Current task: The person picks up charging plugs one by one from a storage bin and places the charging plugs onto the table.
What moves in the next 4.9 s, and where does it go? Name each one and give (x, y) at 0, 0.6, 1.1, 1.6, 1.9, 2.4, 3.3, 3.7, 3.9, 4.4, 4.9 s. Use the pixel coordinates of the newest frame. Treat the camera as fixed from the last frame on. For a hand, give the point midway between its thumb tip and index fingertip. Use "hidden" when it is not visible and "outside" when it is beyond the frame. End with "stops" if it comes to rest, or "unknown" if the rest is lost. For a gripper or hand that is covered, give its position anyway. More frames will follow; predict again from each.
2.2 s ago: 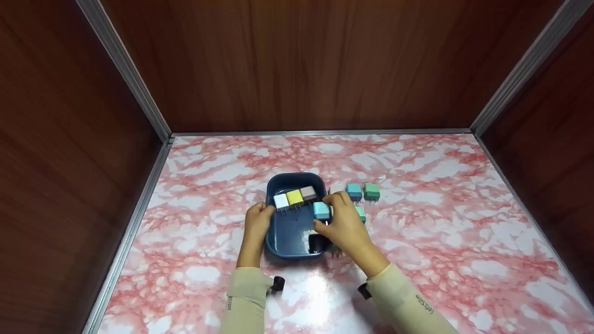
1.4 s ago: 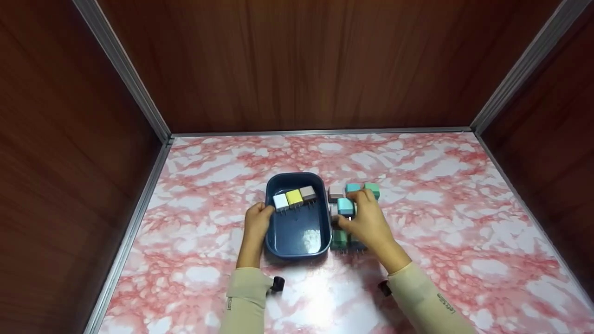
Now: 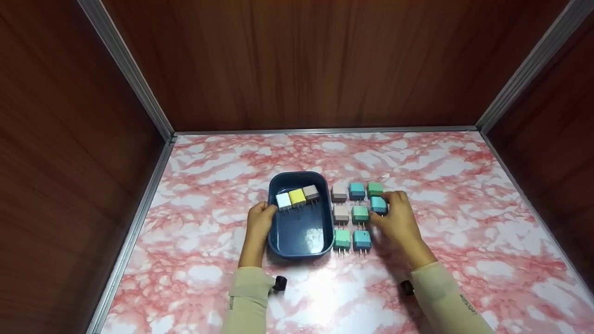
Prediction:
right hand: (381, 201) (383, 205) (382, 207) (383, 208) (383, 208) (384, 205) (377, 193) (364, 191) (358, 190) (340, 194) (323, 197)

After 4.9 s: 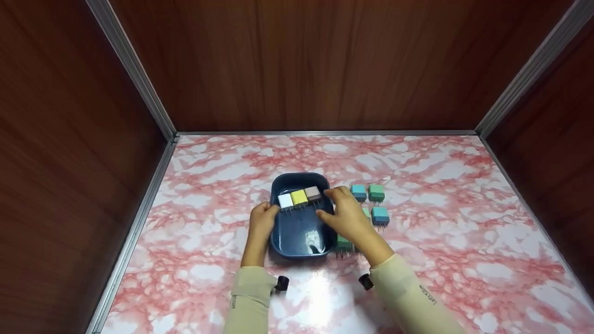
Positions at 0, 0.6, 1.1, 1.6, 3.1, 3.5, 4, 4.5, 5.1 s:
right hand: (325, 198) (319, 196) (311, 195) (313, 194) (314, 192) (314, 192) (314, 198) (315, 197) (315, 204)

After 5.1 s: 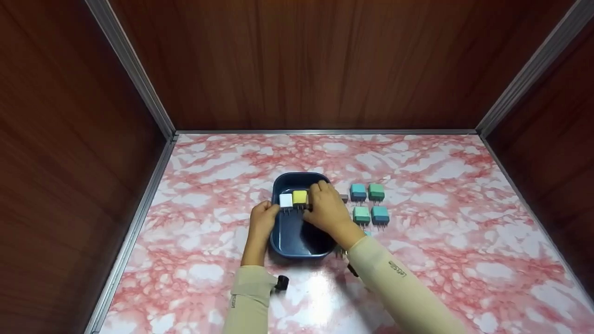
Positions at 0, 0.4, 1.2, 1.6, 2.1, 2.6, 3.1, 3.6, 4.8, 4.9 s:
dusty pink charging plug: (310, 198) (312, 200) (325, 204) (332, 206) (344, 211) (355, 213) (367, 216) (378, 220) (383, 233) (383, 234)
right hand: (314, 203) (317, 203) (330, 205) (337, 207) (347, 210) (357, 213) (368, 216) (378, 219) (386, 231) (385, 232)

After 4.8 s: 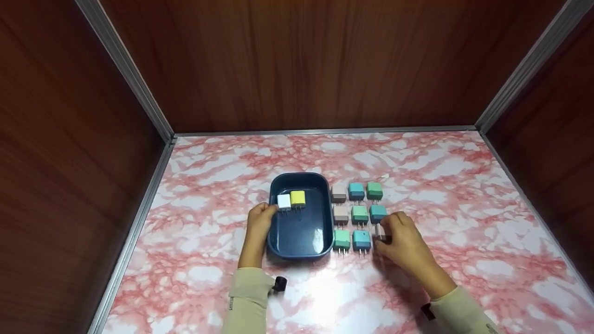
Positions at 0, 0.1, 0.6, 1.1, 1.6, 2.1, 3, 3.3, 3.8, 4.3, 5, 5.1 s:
right hand: (384, 230) (384, 231) (383, 234) (383, 235) (382, 237) (382, 236) (379, 227) (375, 220) (364, 211) (347, 202) (321, 198) (318, 198)

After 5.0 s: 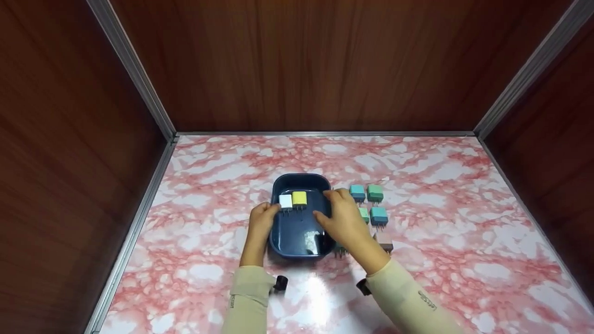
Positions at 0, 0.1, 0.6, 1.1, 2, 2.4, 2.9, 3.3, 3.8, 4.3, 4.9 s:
right hand: (324, 199) (321, 198) (312, 197) (309, 196) (299, 195) (302, 196) (305, 195) (304, 197) (304, 198) (304, 198) (310, 195)

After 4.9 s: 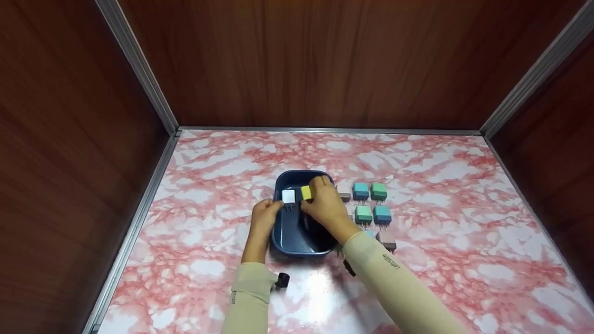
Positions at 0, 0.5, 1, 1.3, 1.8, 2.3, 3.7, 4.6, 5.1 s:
yellow charging plug: (306, 192) (311, 192) (320, 191) (326, 189) (341, 187) (360, 183) (396, 182) (399, 194) (399, 199)
right hand: (313, 193) (317, 192) (325, 191) (331, 188) (346, 186) (364, 182) (400, 180) (401, 191) (402, 194)

